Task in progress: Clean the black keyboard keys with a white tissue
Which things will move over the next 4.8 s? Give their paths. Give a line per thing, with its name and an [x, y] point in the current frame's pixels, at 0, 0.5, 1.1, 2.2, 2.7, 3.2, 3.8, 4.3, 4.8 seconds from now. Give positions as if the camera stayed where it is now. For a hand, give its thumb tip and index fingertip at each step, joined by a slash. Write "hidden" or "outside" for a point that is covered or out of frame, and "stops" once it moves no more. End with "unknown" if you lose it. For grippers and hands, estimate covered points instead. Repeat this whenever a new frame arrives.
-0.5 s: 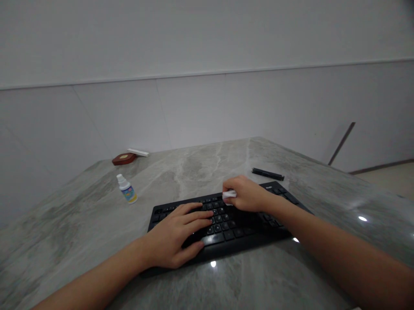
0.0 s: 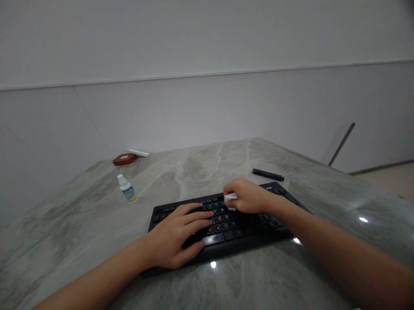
right hand: [229, 203]/[228, 202] [231, 200]/[230, 200] [231, 206]/[229, 206] [227, 210]/[226, 209] [223, 207]/[221, 207] [226, 204]/[224, 204] [222, 203]/[221, 204] [222, 202]/[221, 203] [223, 208]/[224, 210]

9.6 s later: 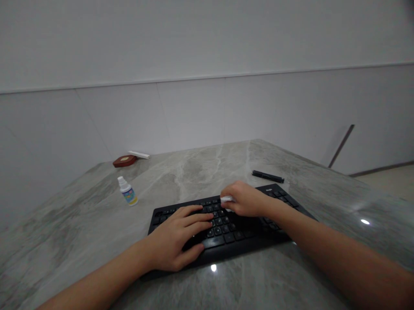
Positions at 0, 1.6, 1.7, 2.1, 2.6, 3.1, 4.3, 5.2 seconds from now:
white tissue: [226, 200] hidden hidden [231, 187] [212, 210] [210, 213] [209, 211] [211, 217]
black keyboard: [226, 226] [226, 224] [216, 227] [201, 234] stops
left hand: [198, 246]/[215, 228] [199, 274]/[217, 230] [200, 277]/[219, 231] [196, 236]/[207, 226] [197, 233]/[203, 238] [198, 232]/[203, 239] [197, 233]/[202, 238] [197, 232]/[205, 231]

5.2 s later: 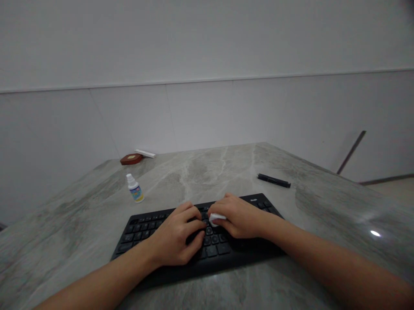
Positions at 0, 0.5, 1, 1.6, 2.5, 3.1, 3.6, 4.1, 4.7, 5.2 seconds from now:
right hand: [214, 222]/[211, 225] [219, 217]/[219, 221] [218, 218]/[219, 221] [219, 222]/[218, 225] [213, 225]/[211, 227] [219, 218]/[218, 221] [217, 217]/[213, 219] [219, 214]/[218, 217] [214, 214]/[215, 218] [212, 213]/[213, 218]

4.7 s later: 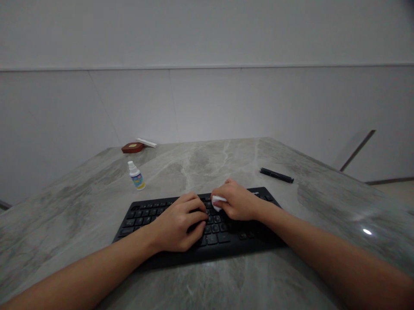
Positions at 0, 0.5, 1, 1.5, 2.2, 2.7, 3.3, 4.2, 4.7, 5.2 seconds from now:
white tissue: [218, 201] [214, 202] [214, 204] [214, 208] [225, 209] [218, 211] [226, 207] [218, 205] [216, 209] [221, 208]
right hand: [215, 204]/[216, 209] [213, 203]/[214, 208] [213, 206]/[212, 211] [212, 210]/[209, 215] [219, 215]/[215, 212] [218, 214]/[213, 215] [224, 212]/[221, 213] [214, 209]/[213, 212] [214, 211]/[213, 213] [217, 211]/[214, 212]

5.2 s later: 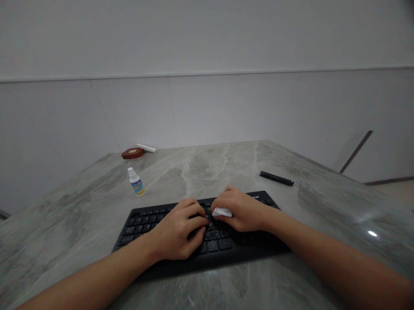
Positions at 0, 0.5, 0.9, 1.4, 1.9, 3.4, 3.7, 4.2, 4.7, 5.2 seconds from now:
white tissue: [222, 213] [225, 210] [223, 211] [224, 214] [224, 209] [224, 208] [226, 206] [227, 211] [229, 206] [230, 210]
right hand: [218, 216]/[214, 217] [225, 214]/[217, 213] [222, 215]/[219, 218] [220, 217]/[218, 217] [220, 215]/[218, 216] [221, 213]/[223, 216] [222, 212]/[224, 215] [223, 216]/[226, 220] [226, 212]/[228, 215] [226, 216]/[229, 219]

